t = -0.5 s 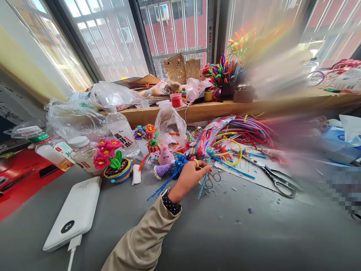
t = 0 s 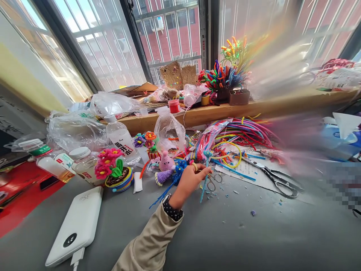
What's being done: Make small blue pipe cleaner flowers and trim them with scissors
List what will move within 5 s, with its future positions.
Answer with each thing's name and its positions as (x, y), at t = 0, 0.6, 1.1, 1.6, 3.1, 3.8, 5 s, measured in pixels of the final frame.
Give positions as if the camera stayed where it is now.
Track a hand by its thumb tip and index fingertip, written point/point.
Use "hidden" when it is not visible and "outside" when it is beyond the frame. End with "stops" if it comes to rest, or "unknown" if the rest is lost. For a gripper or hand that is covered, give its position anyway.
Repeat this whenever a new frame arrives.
light blue pipe cleaner flower: (206, 172) (201, 163) (206, 165) (202, 165) (200, 163) (202, 164) (205, 167)
small silver scissors: (212, 179) (212, 179) (215, 174) (220, 182) (213, 188) stops
left hand: (212, 168)/(212, 174) (207, 161)/(209, 164) (210, 163)/(212, 167) (206, 160)/(205, 162) (204, 159)/(203, 165) (200, 158)/(199, 158) (207, 161)/(207, 165)

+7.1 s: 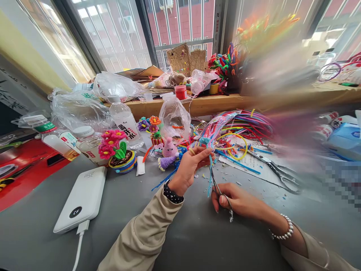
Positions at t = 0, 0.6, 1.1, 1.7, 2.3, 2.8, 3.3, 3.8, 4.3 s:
light blue pipe cleaner flower: (210, 158) (207, 155) (207, 154) (213, 160) (223, 151) (223, 151) (220, 149) (227, 150) (225, 150)
small silver scissors: (216, 186) (216, 183) (220, 179) (218, 181) (225, 175) (224, 173) (225, 175) (225, 172) (227, 171)
left hand: (212, 150)/(210, 153) (210, 149)/(207, 150) (207, 147)/(205, 149) (216, 153)/(212, 158) (225, 160)/(218, 161) (226, 163)/(219, 165) (226, 161)/(218, 164) (227, 165)/(220, 165) (228, 165)/(222, 167)
right hand: (219, 198)/(218, 213) (213, 192)/(224, 208) (219, 185)/(223, 204) (221, 192)/(222, 207) (218, 179)/(227, 192) (222, 177)/(225, 195) (219, 176)/(229, 197) (230, 178)/(221, 195) (224, 175)/(229, 193)

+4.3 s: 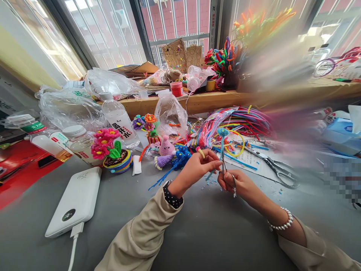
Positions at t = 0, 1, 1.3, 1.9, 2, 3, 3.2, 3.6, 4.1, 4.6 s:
left hand: (225, 163)/(219, 164) (224, 163)/(218, 163) (224, 162)/(218, 163) (224, 162)/(219, 162) (224, 160)/(218, 160) (224, 164)/(219, 164) (223, 162)/(219, 163) (224, 162)/(219, 158) (223, 160)/(217, 152) (223, 160)/(220, 158)

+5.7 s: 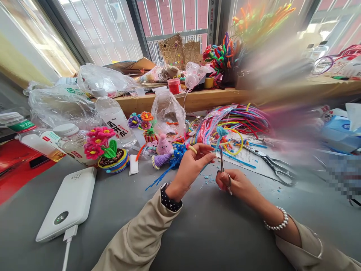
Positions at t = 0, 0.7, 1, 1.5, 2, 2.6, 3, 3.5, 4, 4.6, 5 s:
light blue pipe cleaner flower: (218, 144) (223, 148) (221, 146) (219, 144) (224, 147) (225, 147) (225, 147) (224, 146) (224, 145) (221, 143) (223, 142)
left hand: (217, 155)/(213, 151) (221, 160)/(219, 156) (222, 160)/(219, 155) (219, 157)/(215, 153) (222, 160)/(221, 152) (222, 161)/(222, 151) (222, 161)/(222, 151) (222, 161)/(221, 151) (219, 161)/(222, 151) (219, 161)/(225, 152) (217, 159)/(221, 147)

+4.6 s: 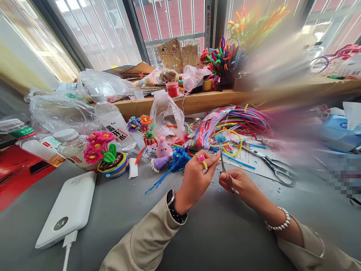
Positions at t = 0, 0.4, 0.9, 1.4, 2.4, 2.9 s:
light blue pipe cleaner flower: (220, 145) (222, 144) (225, 147) (220, 147) (210, 148) (210, 148)
left hand: (218, 163)/(224, 154) (216, 161)/(220, 149) (218, 165)/(224, 153) (217, 164)/(218, 153) (213, 154)/(208, 151) (213, 155)/(207, 153)
right hand: (218, 173)/(230, 190) (224, 171)/(222, 189) (223, 170)/(224, 190) (216, 171)/(225, 190) (213, 176)/(213, 184) (213, 177)/(216, 184)

